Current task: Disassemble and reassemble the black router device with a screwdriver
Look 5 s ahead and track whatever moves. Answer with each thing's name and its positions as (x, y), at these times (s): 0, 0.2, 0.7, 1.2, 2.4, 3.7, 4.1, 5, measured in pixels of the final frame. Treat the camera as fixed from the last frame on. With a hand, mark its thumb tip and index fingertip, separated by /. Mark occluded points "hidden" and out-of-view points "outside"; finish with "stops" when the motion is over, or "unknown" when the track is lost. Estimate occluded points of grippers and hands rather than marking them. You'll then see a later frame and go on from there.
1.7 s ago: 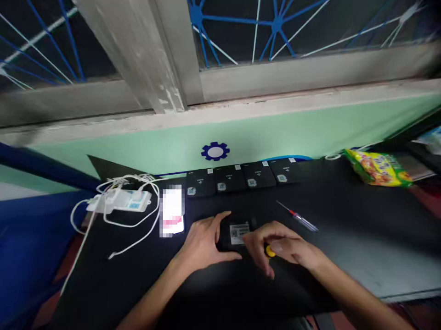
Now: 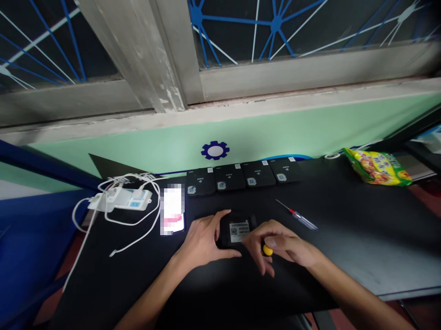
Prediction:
right hand: (263, 243)/(263, 269) (270, 265)/(261, 259) (272, 268)/(263, 259) (267, 255)/(262, 259) (268, 247)/(263, 264) (274, 253)/(260, 260) (276, 272)/(267, 260) (279, 279)/(264, 257)

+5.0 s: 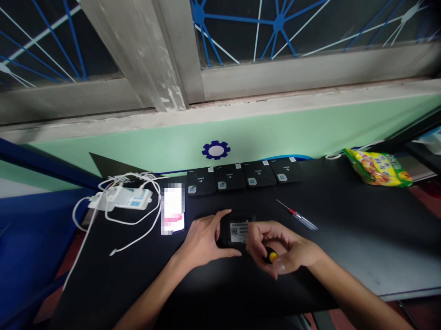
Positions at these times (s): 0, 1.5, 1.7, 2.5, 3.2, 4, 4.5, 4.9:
black square router: (238, 231) (238, 230) (238, 230) (238, 230) (239, 242) (237, 235) stops
yellow and black screwdriver: (271, 255) (272, 257) (274, 246) (265, 242) (283, 216) (265, 240) (268, 239) (266, 244)
left hand: (241, 255)/(231, 212) (241, 255)/(231, 212) (241, 255)/(231, 211) (241, 255)/(231, 212) (234, 236)/(217, 237) (239, 260)/(241, 218) stops
right hand: (279, 279)/(265, 257) (272, 293)/(268, 260) (273, 277)/(265, 254) (268, 252)/(261, 254) (286, 208)/(283, 229) (270, 242)/(262, 258) (272, 240)/(264, 257) (271, 244)/(259, 262)

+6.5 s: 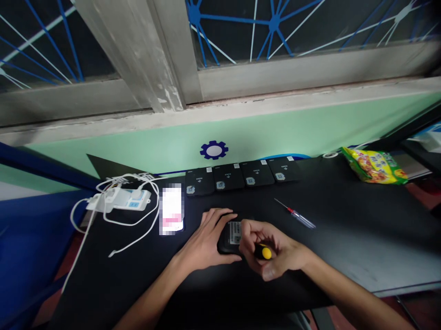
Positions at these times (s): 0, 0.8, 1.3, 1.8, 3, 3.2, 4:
black square router: (236, 234) (235, 234) (236, 234) (239, 233) (234, 229) (233, 225) (230, 236)
yellow and black screwdriver: (263, 251) (259, 248) (253, 238) (301, 189) (302, 216) stops
left hand: (236, 256)/(239, 219) (237, 258)/(236, 209) (237, 260)/(237, 209) (236, 259)/(234, 209) (231, 254)/(218, 207) (232, 256)/(218, 211) (233, 266)/(219, 200)
right hand: (269, 288)/(254, 252) (266, 276)/(255, 250) (254, 257)/(244, 240) (305, 191)/(308, 190) (266, 201)/(259, 191) (249, 216)/(242, 197) (244, 230)/(251, 229)

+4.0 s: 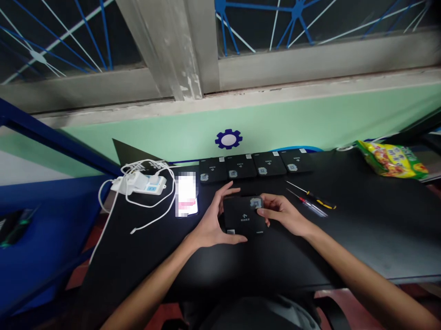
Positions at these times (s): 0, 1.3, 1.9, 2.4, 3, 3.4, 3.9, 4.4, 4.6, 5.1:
left hand: (248, 242)/(234, 183) (248, 222)/(243, 197) (240, 210)/(231, 193) (241, 215)/(244, 196) (230, 197)/(237, 197) (247, 230)/(241, 194) (244, 239)/(244, 192) (244, 238)/(245, 193) (243, 239)/(238, 184) (241, 238)/(235, 181)
right hand: (258, 211)/(264, 213) (258, 212)/(254, 198) (257, 214)/(254, 200) (257, 214)/(254, 200) (258, 214)/(254, 199) (259, 212)/(254, 198) (266, 195)/(257, 195) (263, 199)/(259, 198) stops

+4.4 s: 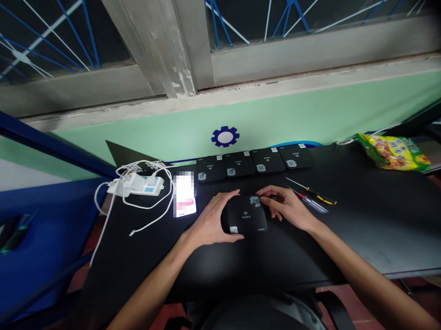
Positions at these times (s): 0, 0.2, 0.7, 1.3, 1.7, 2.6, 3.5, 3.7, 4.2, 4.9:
left hand: (242, 238)/(242, 192) (242, 238)/(235, 183) (240, 238)/(231, 181) (237, 237)/(237, 185) (238, 237)/(238, 185) (227, 199)/(233, 189) (223, 198)/(232, 197) (226, 201)/(230, 192) (240, 246)/(243, 192) (241, 245)/(244, 192)

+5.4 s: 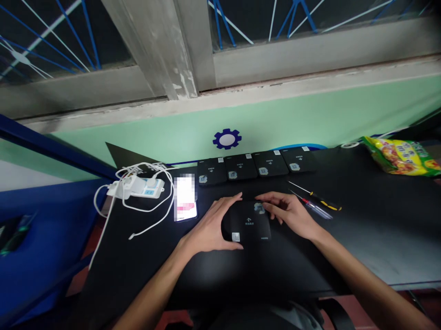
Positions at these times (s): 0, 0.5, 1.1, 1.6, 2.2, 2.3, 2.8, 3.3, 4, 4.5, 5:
left hand: (243, 249)/(244, 195) (241, 249)/(245, 196) (242, 248)/(245, 197) (242, 248)/(245, 196) (241, 248)/(245, 198) (242, 247)/(244, 198) (242, 245)/(237, 189) (244, 240)/(237, 189) (248, 255)/(244, 198) (244, 248)/(238, 190) (244, 250)/(246, 197)
right hand: (262, 204)/(255, 200) (263, 204)/(256, 199) (264, 203)/(257, 200) (264, 203)/(257, 200) (264, 204)/(257, 200) (261, 208)/(256, 197) (258, 218)/(254, 205) (260, 218)/(255, 204) (262, 227)/(256, 229) (268, 218)/(251, 203) (271, 198)/(266, 189)

